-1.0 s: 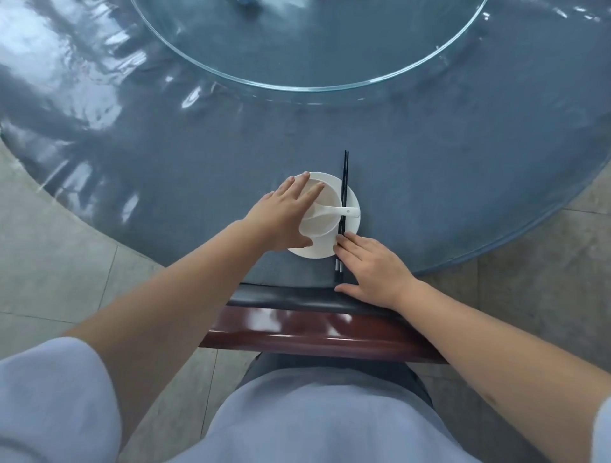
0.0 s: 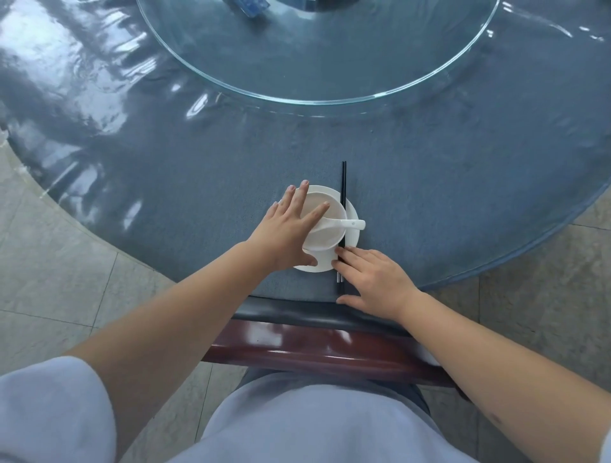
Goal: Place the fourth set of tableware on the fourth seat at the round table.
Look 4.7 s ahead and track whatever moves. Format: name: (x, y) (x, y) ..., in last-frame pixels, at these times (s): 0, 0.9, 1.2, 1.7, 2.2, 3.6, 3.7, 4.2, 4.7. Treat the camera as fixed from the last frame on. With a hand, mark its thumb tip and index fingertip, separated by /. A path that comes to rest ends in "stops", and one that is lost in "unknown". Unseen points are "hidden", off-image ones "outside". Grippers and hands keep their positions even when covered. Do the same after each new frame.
left hand: (313, 263)/(324, 200) (188, 389)/(116, 370) outside outside outside outside outside outside outside
right hand: (342, 301)/(340, 262) (205, 374)/(181, 297) (32, 459)/(9, 376) outside outside outside outside outside outside

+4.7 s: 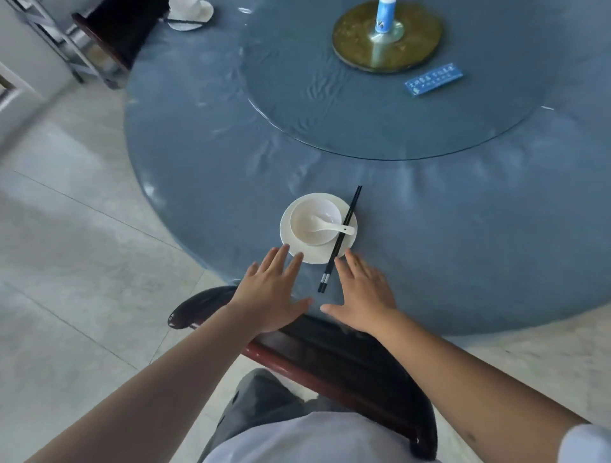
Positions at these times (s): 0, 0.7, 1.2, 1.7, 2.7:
small white bowl: (315, 221) (317, 224) (317, 222) (317, 223) (326, 227)
left hand: (313, 296)/(301, 247) (318, 255)/(328, 206) (320, 246)/(325, 200) (298, 214)/(296, 214) (305, 231)/(300, 214)
right hand: (321, 304)/(339, 253) (308, 297)/(336, 249) (309, 288)/(334, 248) (312, 289)/(335, 246) (326, 291)/(344, 242)

